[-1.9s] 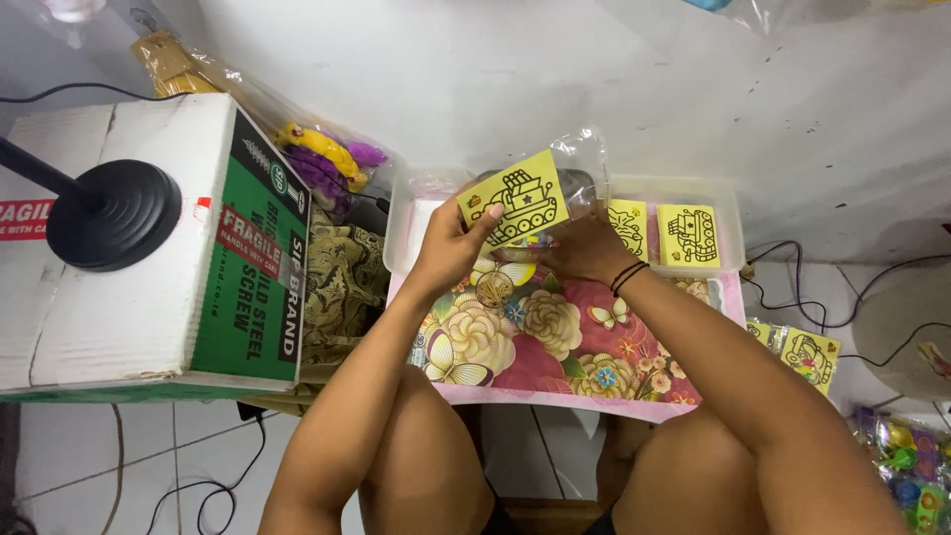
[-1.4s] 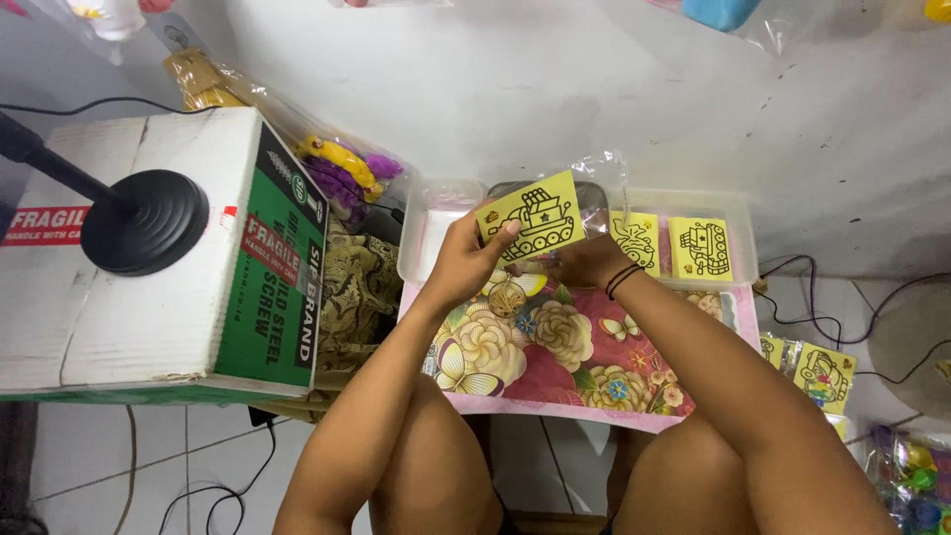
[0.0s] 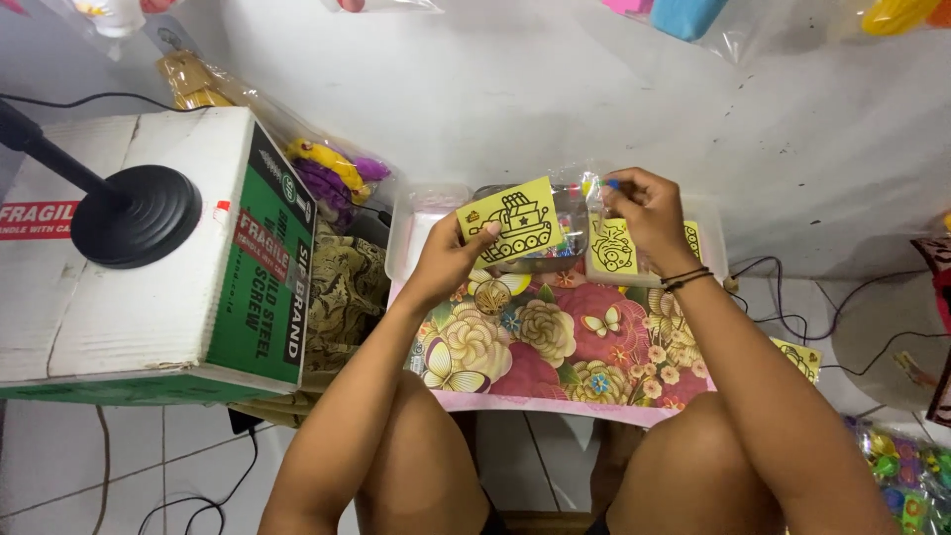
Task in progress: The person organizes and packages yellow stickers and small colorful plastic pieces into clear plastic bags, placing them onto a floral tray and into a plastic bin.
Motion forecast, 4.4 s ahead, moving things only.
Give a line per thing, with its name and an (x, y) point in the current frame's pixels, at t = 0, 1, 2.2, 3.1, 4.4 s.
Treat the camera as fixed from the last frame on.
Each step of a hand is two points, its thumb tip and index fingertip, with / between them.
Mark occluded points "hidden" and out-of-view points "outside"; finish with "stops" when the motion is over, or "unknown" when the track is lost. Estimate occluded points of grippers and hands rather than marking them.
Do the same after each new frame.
yellow tank picture card in a clear bag: (511, 221) (532, 242) (541, 255) stops
strip of small colorful plastic pieces: (590, 187) (591, 209) (544, 247) (538, 242) (534, 236)
left hand: (494, 231)/(495, 211) (511, 244)/(518, 239) (519, 252)/(529, 248) (520, 256)/(526, 255) (516, 247)/(524, 255)
right hand: (603, 190)/(604, 178) (607, 211)/(608, 199) (571, 250)/(568, 243) (560, 248)/(572, 250) (557, 240)/(563, 233)

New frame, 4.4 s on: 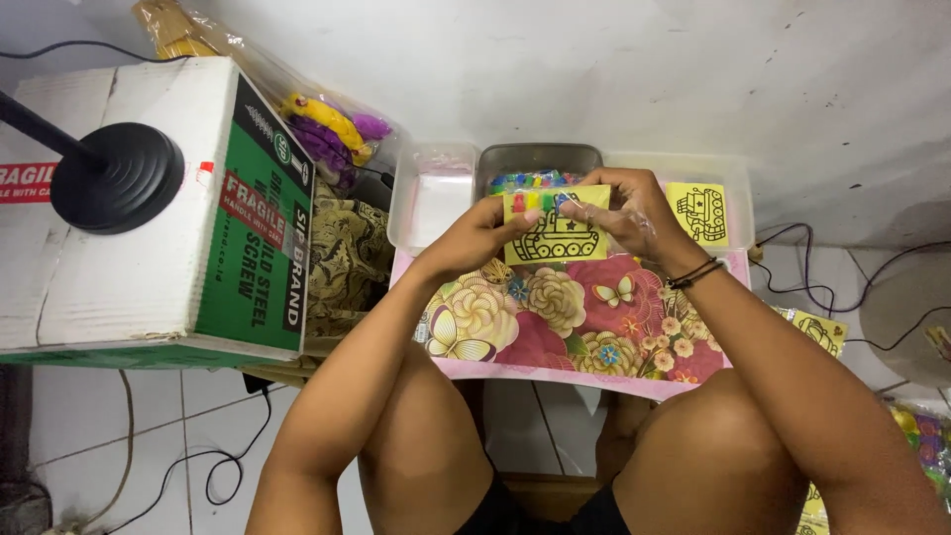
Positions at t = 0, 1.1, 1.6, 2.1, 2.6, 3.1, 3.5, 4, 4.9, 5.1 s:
yellow tank picture card in a clear bag: (557, 224) (487, 178) (490, 182) (495, 186) (494, 188) (499, 183) (493, 181) (523, 204) (564, 219) (565, 218)
strip of small colorful plastic pieces: (542, 202) (464, 164) (469, 166) (473, 170) (475, 172) (476, 165) (470, 164) (500, 182) (542, 194) (548, 194)
thin wooden toothpick: hidden hidden hidden hidden hidden (514, 252) (589, 162) (621, 182) (628, 205) hidden
left hand: (522, 213)/(531, 222) (457, 177)/(469, 189) (464, 180)/(469, 198) (466, 183)/(473, 198) (468, 184)/(474, 200) (469, 178)/(478, 191) (461, 174)/(469, 187) (489, 191)/(497, 207) (547, 204)/(548, 208) (566, 235)/(560, 213)
right hand: (567, 207)/(574, 199) (519, 276)/(519, 279) (517, 281)/(526, 287) (508, 286)/(514, 287) (506, 283)/(515, 282) (513, 261)/(516, 261) (615, 155)/(617, 150) (651, 169)/(649, 166) (611, 218)/(614, 201) (610, 223)/(615, 206)

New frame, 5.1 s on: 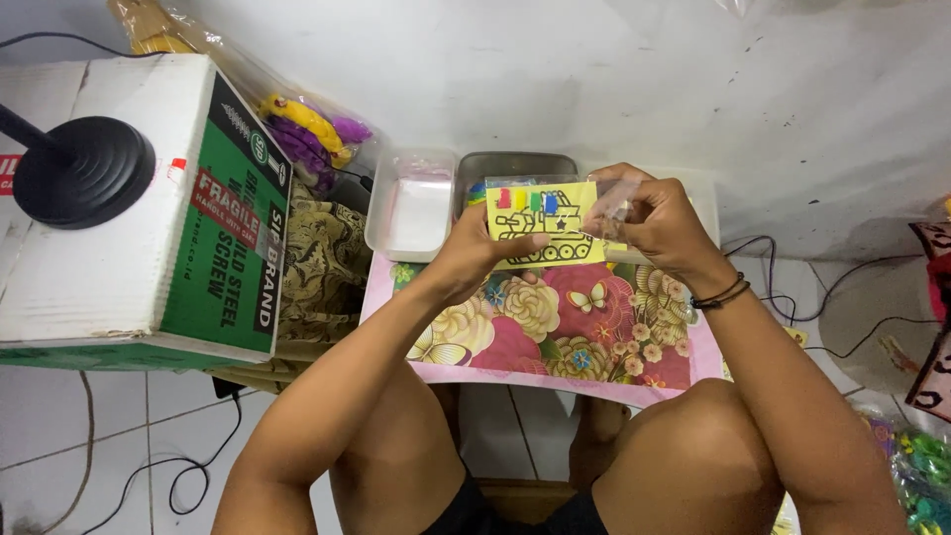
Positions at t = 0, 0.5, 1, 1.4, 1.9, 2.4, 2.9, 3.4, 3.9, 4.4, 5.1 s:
yellow tank picture card in a clear bag: (544, 224) (535, 215) (535, 214) (535, 213) (531, 208) (525, 200) (531, 204) (534, 211) (523, 194) (538, 188) (581, 231)
strip of small colorful plastic pieces: (528, 201) (515, 194) (516, 192) (517, 191) (512, 189) (508, 187) (514, 190) (519, 197) (503, 183) (516, 182) (567, 247)
left hand: (544, 241)/(540, 219) (537, 232)/(528, 212) (537, 230)/(528, 211) (536, 230)/(526, 210) (531, 226)/(525, 207) (529, 225)/(520, 203) (533, 226)/(526, 204) (535, 232)/(531, 209) (524, 213)/(516, 198) (542, 208)/(530, 200) (535, 215)/(533, 186)
right hand: (588, 229)/(592, 212) (617, 193)/(603, 211) (618, 193)/(592, 210) (627, 187)/(580, 213) (611, 204)/(621, 214) (609, 194)/(635, 174) (644, 183)/(670, 154) (625, 190)/(652, 159) (595, 244)/(585, 235) (559, 207)/(569, 188) (607, 236)/(607, 211)

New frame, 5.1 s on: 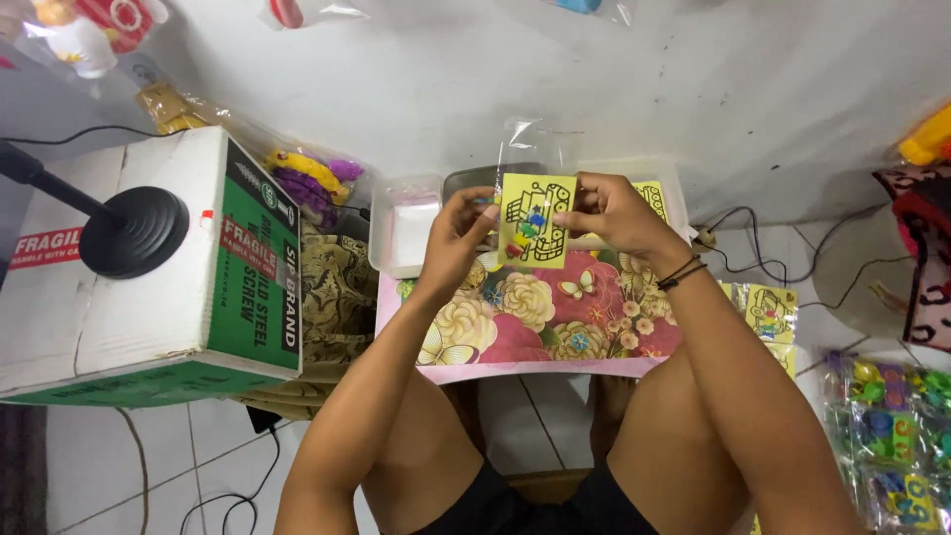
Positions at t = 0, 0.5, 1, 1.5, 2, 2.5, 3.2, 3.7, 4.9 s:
yellow tank picture card in a clear bag: (535, 220) (535, 252) (531, 249) (528, 248) (536, 247) (553, 254) (548, 246) (557, 236) (798, 274)
strip of small colorful plastic pieces: (526, 235) (528, 268) (524, 263) (521, 259) (531, 257) (547, 269) (538, 261) (548, 253) (780, 287)
left hand: (494, 212)/(492, 190) (488, 221)/(476, 192) (489, 229)/(490, 213) (487, 237)/(492, 222) (503, 238)/(496, 238) (513, 238)/(503, 222) (514, 244)/(518, 218) (520, 246)/(527, 207) (521, 249)/(525, 216)
right hand: (556, 220)/(554, 201) (556, 233)/(558, 234) (563, 220)/(579, 190) (559, 225)/(547, 215) (565, 232)/(562, 228) (576, 217)/(569, 202) (577, 230)/(571, 194) (579, 231)/(566, 208) (822, 288)/(840, 263)

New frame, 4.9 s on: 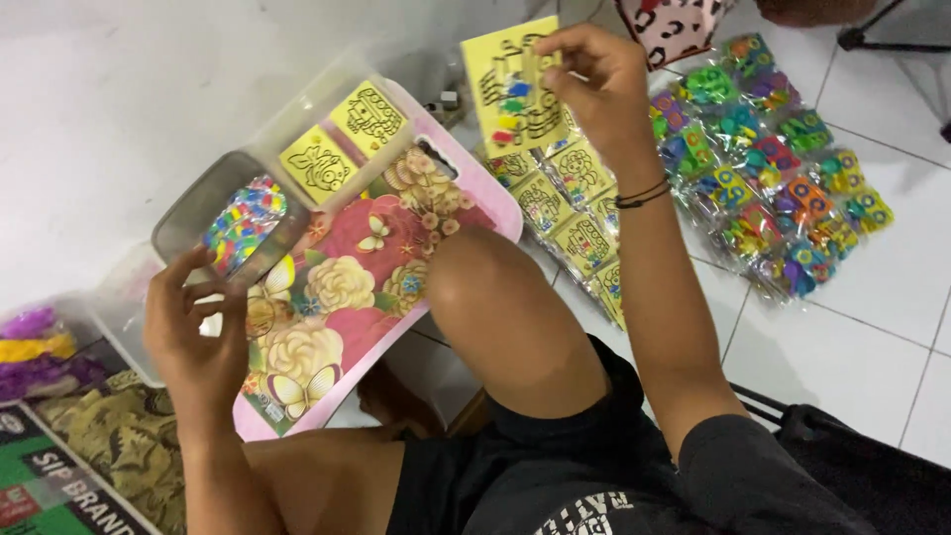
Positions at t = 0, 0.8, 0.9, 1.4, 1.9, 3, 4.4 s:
yellow tank picture card in a clear bag: (516, 86) (614, 166) (613, 173) (584, 176) (569, 138) (551, 115) (551, 115)
strip of small colorful plastic pieces: (511, 111) (613, 180) (610, 186) (583, 187) (571, 150) hidden (543, 126)
left hand: (242, 283)/(203, 253) (244, 297)/(214, 262) (244, 296)/(214, 262) (245, 298)/(210, 267) (236, 292)/(202, 264) (265, 287)/(243, 250) (233, 368)/(243, 347)
right hand: (545, 83)/(537, 48) (629, 159)/(626, 138) (628, 167)/(623, 145) (604, 175)/(599, 157) (595, 127)/(589, 113) (558, 57)/(555, 27) (182, 298)/(187, 298)

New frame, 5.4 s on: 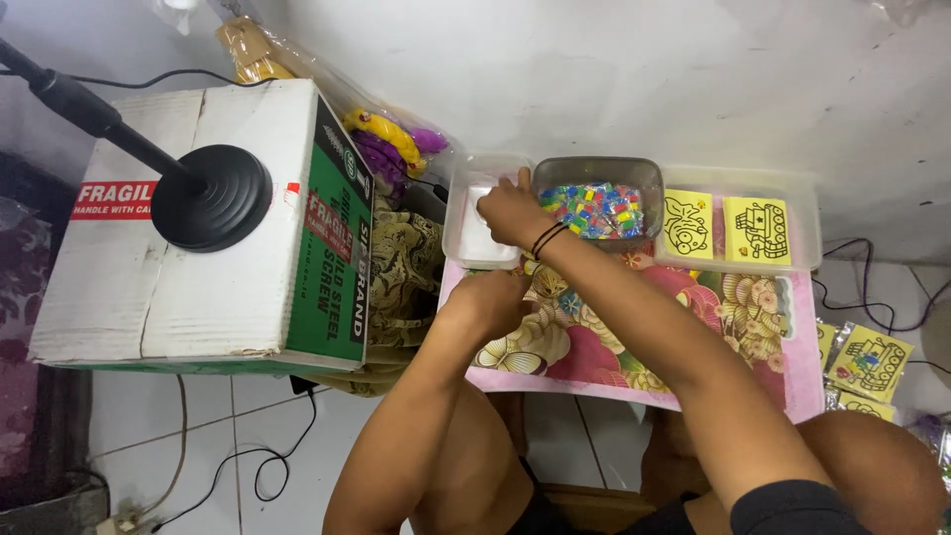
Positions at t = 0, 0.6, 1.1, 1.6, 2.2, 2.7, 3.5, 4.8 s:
empty clear plastic bag: (489, 220) (577, 215) (608, 214) (659, 245) (673, 258) (675, 262) (692, 267) (655, 253)
left hand: (527, 306)/(520, 291) (558, 238)/(565, 234) (604, 217)/(603, 215) (644, 264)/(626, 278) (657, 278)/(631, 272) (679, 291)/(645, 276) (659, 294)/(652, 289) (646, 299)/(648, 293)
right hand: (497, 223)/(497, 222) (596, 224)/(600, 222) (630, 277)/(631, 282) (730, 228)/(768, 184) (708, 265)/(709, 220) (715, 253)/(711, 221) (712, 275)/(724, 287) (688, 282)/(692, 272)

